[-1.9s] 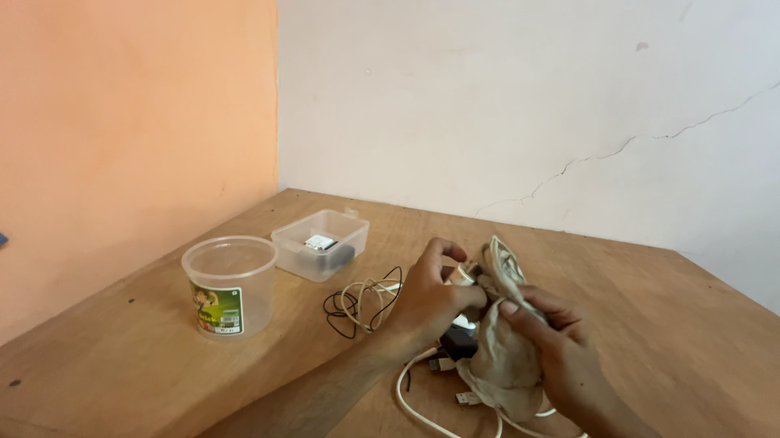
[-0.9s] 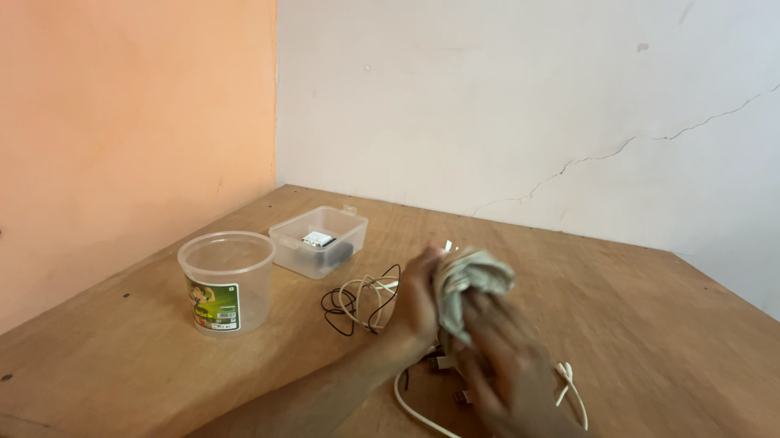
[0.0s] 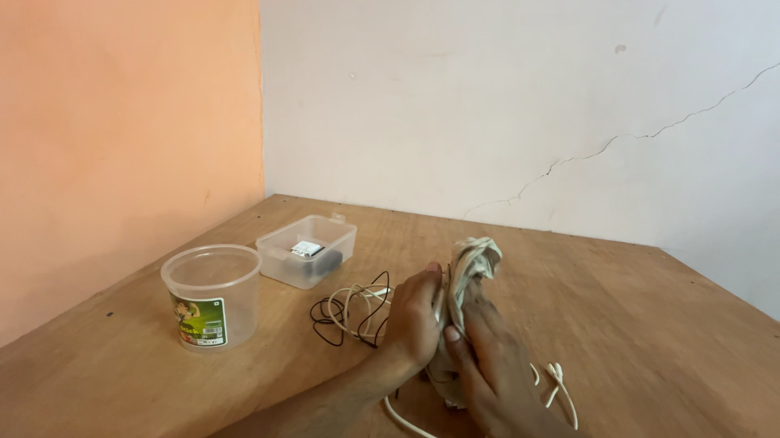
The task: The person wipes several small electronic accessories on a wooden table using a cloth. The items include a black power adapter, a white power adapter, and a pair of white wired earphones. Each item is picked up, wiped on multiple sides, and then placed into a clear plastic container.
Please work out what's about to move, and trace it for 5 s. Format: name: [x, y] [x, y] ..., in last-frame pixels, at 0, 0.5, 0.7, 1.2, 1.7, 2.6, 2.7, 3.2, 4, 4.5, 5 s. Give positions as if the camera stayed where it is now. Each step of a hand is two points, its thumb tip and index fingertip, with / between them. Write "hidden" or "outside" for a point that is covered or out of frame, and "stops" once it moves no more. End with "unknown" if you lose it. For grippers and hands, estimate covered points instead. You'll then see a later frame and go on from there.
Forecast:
beige cloth: [466, 292] [468, 290] [439, 307] [438, 303] [435, 302] [457, 292] [456, 290] [473, 290] [436, 310] [456, 305] [472, 296]
white power adapter: [440, 304] [444, 304] [439, 297] [427, 280] [416, 264] hidden hidden hidden [419, 274] [431, 281] [449, 291]
left hand: [429, 265]/[447, 297] [436, 270]/[448, 302] [409, 257]/[439, 280] [408, 262]/[444, 278] [409, 257]/[440, 275] [424, 271]/[455, 290] [416, 266]/[455, 285] [442, 268]/[452, 281] [409, 262]/[456, 280] [416, 272]/[461, 285] [442, 279]/[457, 292]
right hand: [452, 328]/[457, 290] [456, 331]/[456, 289] [433, 352]/[436, 308] [439, 350]/[433, 310] [435, 357]/[434, 307] [439, 341]/[441, 288] [436, 351]/[439, 290] [454, 338]/[452, 290] [435, 370]/[440, 315] [440, 362]/[434, 307] [448, 338]/[457, 283]

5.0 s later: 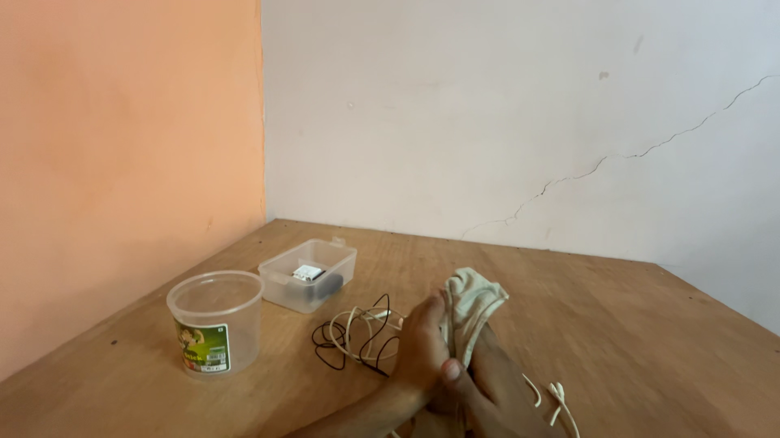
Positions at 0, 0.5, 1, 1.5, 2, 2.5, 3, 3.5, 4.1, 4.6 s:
beige cloth: [469, 316] [467, 338] [455, 358] [496, 380] [496, 372] [496, 372] [499, 375] [497, 373] [566, 322] [553, 341]
white power adapter: [447, 310] [438, 320] [427, 300] [441, 291] [375, 277] [340, 270] [342, 271] [344, 272] [336, 276] [336, 276]
left hand: [440, 299]/[456, 311] [421, 290]/[449, 306] [416, 280]/[430, 297] [445, 273]/[430, 271] [329, 249]/[319, 248] [333, 263]/[322, 262] [340, 260]/[324, 267] [335, 255]/[323, 258] [432, 297]/[427, 296] [472, 397]/[459, 366]
right hand: [447, 360]/[454, 303] [447, 376]/[447, 326] [434, 379]/[437, 350] [496, 357]/[477, 342] [488, 358]/[478, 352] [487, 357]/[474, 352] [486, 358]/[471, 351] [484, 359]/[472, 354] [569, 292]/[558, 289] [531, 326]/[540, 334]

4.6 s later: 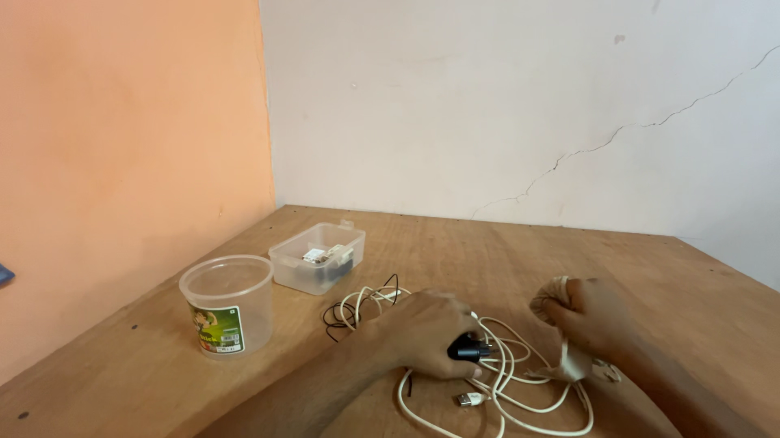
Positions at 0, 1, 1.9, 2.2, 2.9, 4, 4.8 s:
beige cloth: [561, 319] [533, 330] [533, 336] [534, 338] [530, 344] [522, 334] [528, 332]
black power adapter: [467, 348] [477, 320] [474, 315] [475, 314] [481, 310] [477, 309] [486, 301]
left hand: [477, 372]/[465, 343] [486, 292]/[493, 317] [486, 291]/[485, 308] [487, 292]/[486, 304] [497, 315]/[480, 302] [475, 307]/[468, 300] [489, 304]/[480, 282]
right hand: [538, 304]/[548, 312] [507, 305]/[504, 309] [509, 301]/[511, 319] [512, 303]/[509, 316] [511, 313]/[515, 332] [513, 323]/[506, 317] [524, 298]/[513, 316]

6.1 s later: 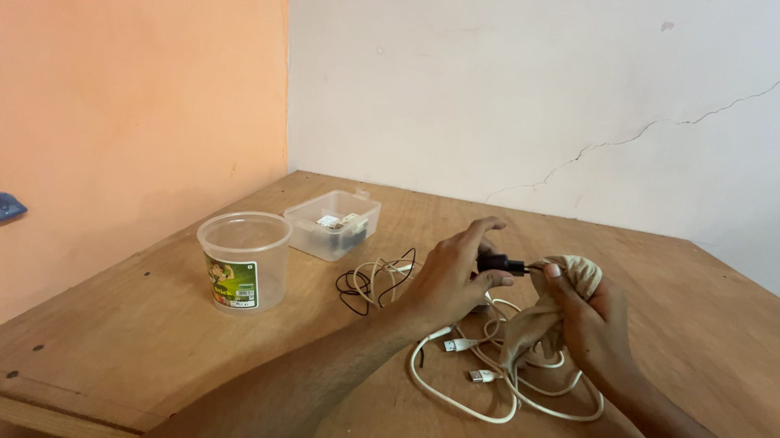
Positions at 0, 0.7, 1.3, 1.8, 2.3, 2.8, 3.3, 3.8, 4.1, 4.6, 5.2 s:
beige cloth: [548, 307] [524, 284] [536, 295] [539, 300] [542, 299] [547, 298] [535, 299] [538, 301] [526, 294] [524, 294] [529, 308]
black power adapter: [498, 264] [489, 266] [498, 269] [510, 279] [508, 279] [501, 283] [496, 283] [507, 288] [493, 291] [483, 289] [487, 278]
left hand: [513, 279]/[503, 233] [484, 255]/[482, 255] [494, 261]/[493, 257] [509, 296]/[504, 273] [512, 295]/[505, 272] [504, 297]/[503, 274] [500, 297]/[495, 273] [511, 313]/[507, 278] [507, 314]/[497, 263] [505, 313]/[501, 272] [506, 301]/[494, 284]
right hand: [552, 267]/[534, 273] [509, 295]/[508, 283] [526, 294]/[535, 277] [531, 290]/[528, 284] [531, 292]/[541, 284] [538, 302]/[542, 290] [528, 296]/[532, 286] [531, 295]/[530, 286] [505, 314]/[506, 308] [502, 306]/[508, 306] [510, 302]/[510, 305]

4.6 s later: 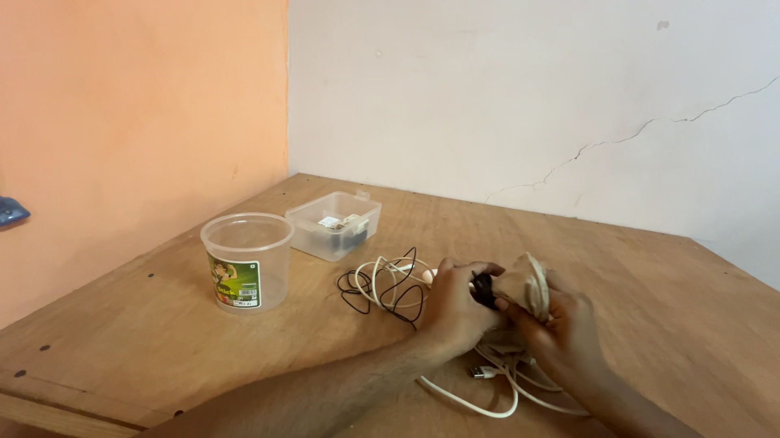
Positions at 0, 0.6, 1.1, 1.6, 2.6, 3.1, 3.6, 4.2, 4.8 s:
beige cloth: [524, 294] [529, 309] [529, 310] [550, 292] [541, 306] [531, 297] [530, 294] [513, 320] [501, 326]
black power adapter: [484, 290] [486, 279] [495, 283] [515, 282] [498, 275] [503, 275] [492, 271] [454, 207] [338, 213]
left hand: [506, 313]/[501, 273] [507, 302]/[495, 284] [509, 314]/[497, 247] [521, 318]/[525, 261] [516, 311]/[491, 256] [516, 282]/[519, 263] [497, 266]/[512, 245] [473, 230]/[462, 201] [337, 194]/[335, 195]
right hand: [502, 307]/[509, 307] [510, 302]/[511, 306] [512, 297]/[519, 316] [535, 287]/[530, 298] [524, 296]/[528, 288] [518, 304]/[506, 290] [503, 307]/[512, 304] [500, 311]/[497, 307] [479, 321]/[492, 329]

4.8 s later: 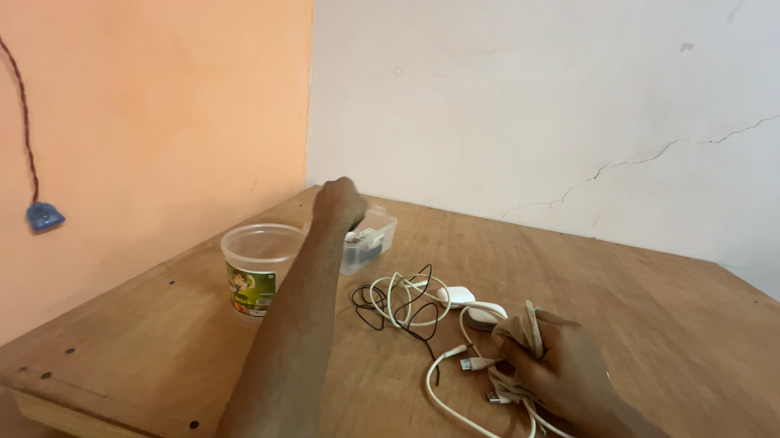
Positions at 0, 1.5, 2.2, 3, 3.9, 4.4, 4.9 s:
beige cloth: [518, 343] [533, 341] [580, 340] [575, 330] [588, 337] [571, 330] [562, 318]
white earbud case: [456, 296] [456, 296] [479, 287] [504, 278] [545, 291] [532, 291] [530, 276]
left hand: [354, 204]/[352, 205] [400, 205]/[400, 203] [466, 294]/[455, 289] [499, 283]/[492, 260] [528, 291]/[527, 273] [532, 293]/[537, 280] [532, 283]/[534, 268]
right hand: [495, 336]/[508, 346] [524, 318]/[523, 314] [570, 313]/[571, 306] [576, 293]/[571, 296] [587, 290]/[577, 282] [560, 300]/[559, 286] [547, 299]/[550, 302]

